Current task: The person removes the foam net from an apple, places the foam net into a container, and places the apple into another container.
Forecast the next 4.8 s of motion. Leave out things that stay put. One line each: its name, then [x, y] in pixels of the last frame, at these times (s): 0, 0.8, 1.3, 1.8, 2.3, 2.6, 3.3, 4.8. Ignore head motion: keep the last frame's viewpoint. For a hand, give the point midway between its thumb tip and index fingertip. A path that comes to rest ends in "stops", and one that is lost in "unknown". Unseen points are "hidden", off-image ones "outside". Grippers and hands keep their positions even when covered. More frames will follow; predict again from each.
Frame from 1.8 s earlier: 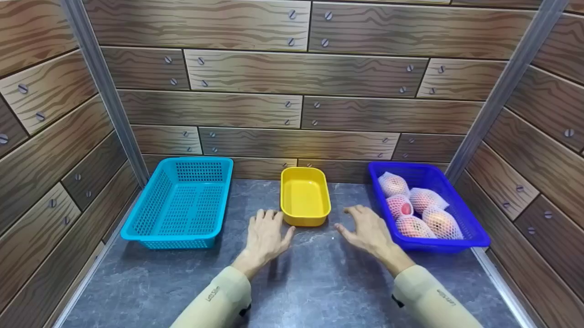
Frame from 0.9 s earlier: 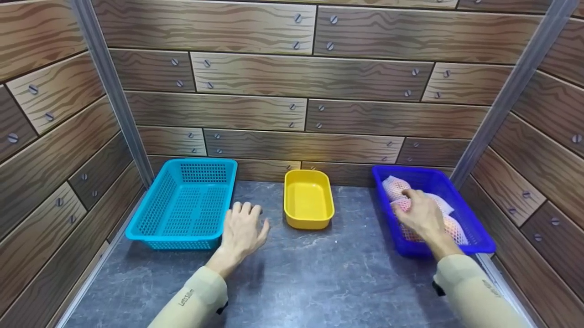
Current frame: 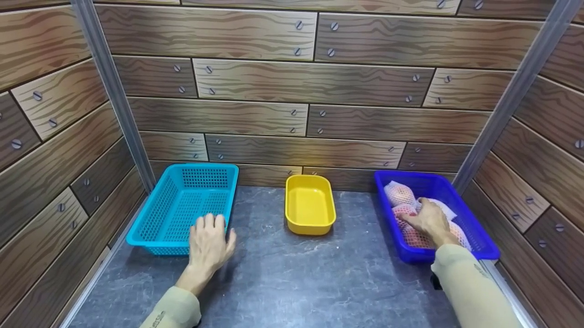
red apple: [404, 213] [403, 212] [401, 212] [402, 211] [405, 201] [405, 195] [371, 207] [320, 251]
white foam net: [403, 212] [402, 211] [400, 212] [401, 211] [404, 200] [403, 194] [368, 206] [318, 250]
right hand: [414, 210] [410, 214] [408, 213] [409, 213] [410, 203] [408, 197] [377, 209] [328, 252]

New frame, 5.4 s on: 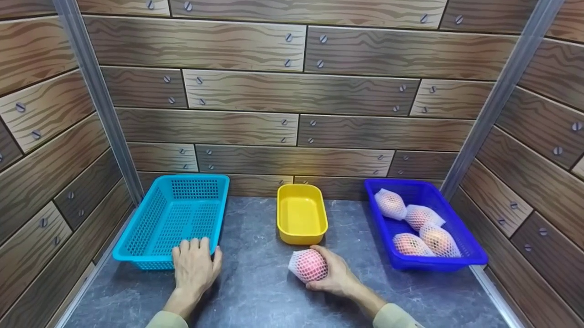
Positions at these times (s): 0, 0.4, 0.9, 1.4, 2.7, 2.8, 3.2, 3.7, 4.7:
red apple: [310, 266] [311, 260] [311, 247] [315, 236] [307, 247] [307, 247] [307, 247] [300, 252] [287, 251]
white foam net: [308, 265] [309, 259] [308, 246] [311, 236] [306, 247] [306, 247] [305, 247] [304, 252] [296, 251]
left hand: [223, 251] [225, 249] [246, 236] [274, 238] [300, 243] [301, 244] [301, 246] [308, 253] [301, 252]
right hand: [317, 267] [318, 261] [318, 249] [320, 240] [313, 248] [313, 248] [315, 249] stops

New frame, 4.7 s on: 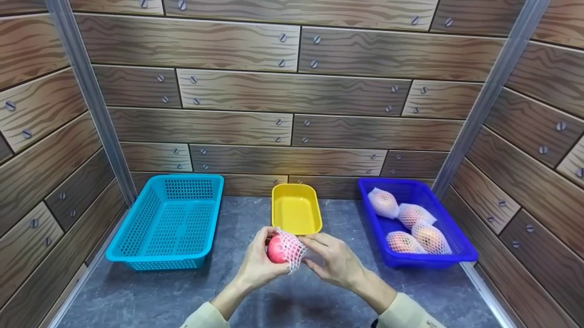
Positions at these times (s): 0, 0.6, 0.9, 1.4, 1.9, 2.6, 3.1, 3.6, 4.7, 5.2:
red apple: [282, 250] [276, 247] [276, 248] [268, 247] [264, 248] [253, 247] [247, 246] stops
white foam net: [291, 250] [292, 250] [295, 252] [302, 242] [303, 216] [295, 198] [294, 215] [291, 217] [295, 219] [295, 219]
left hand: [296, 250] [291, 249] [291, 249] [284, 247] [279, 248] [268, 245] [262, 244] stops
right hand: [308, 252] [315, 252] [318, 251] [324, 239] [320, 217] [308, 201] [304, 216] [296, 227] [336, 219] [364, 230]

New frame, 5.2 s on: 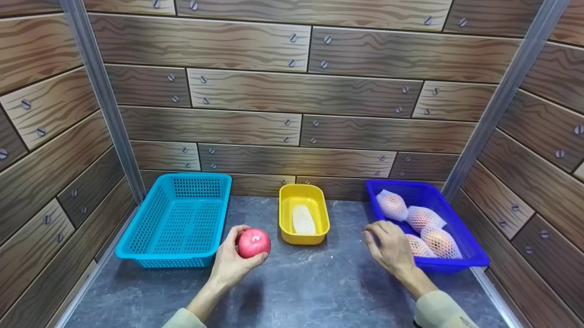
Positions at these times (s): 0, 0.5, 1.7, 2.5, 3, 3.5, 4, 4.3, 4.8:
red apple: [254, 243] [249, 239] [220, 214] [198, 186] [174, 197] [173, 209] [173, 203] [178, 206] [179, 212]
left hand: [269, 243] [265, 239] [234, 213] [211, 188] [187, 199] [185, 212] [184, 207] [188, 210] [190, 216]
right hand: [372, 232] [397, 246] [405, 256] stops

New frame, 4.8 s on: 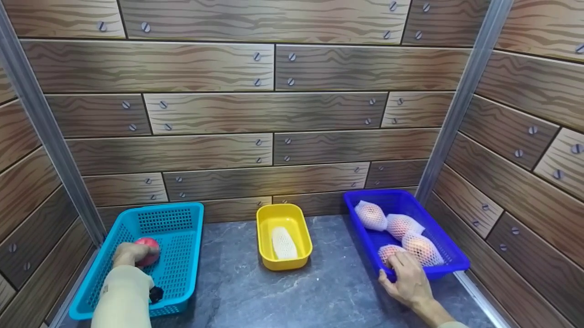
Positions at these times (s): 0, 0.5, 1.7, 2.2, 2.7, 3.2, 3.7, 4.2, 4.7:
left hand: [159, 254] [157, 250] [185, 255] [186, 286] [188, 296] stops
right hand: [392, 271] [392, 271] [392, 270] [392, 270] [392, 270] [388, 261] [382, 228] [378, 214] [382, 211]

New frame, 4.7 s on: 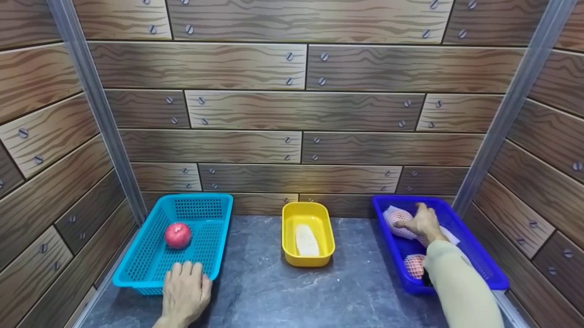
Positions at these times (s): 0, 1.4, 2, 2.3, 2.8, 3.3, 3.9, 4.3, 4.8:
pale apple in white foam net: [400, 221] [397, 220] [397, 221] [397, 216] [399, 206] [387, 216] [346, 249] [323, 288] [316, 306]
right hand: [412, 218] [406, 225] [402, 223] [404, 220] [407, 211] [396, 218] [355, 254] [334, 288] [325, 306]

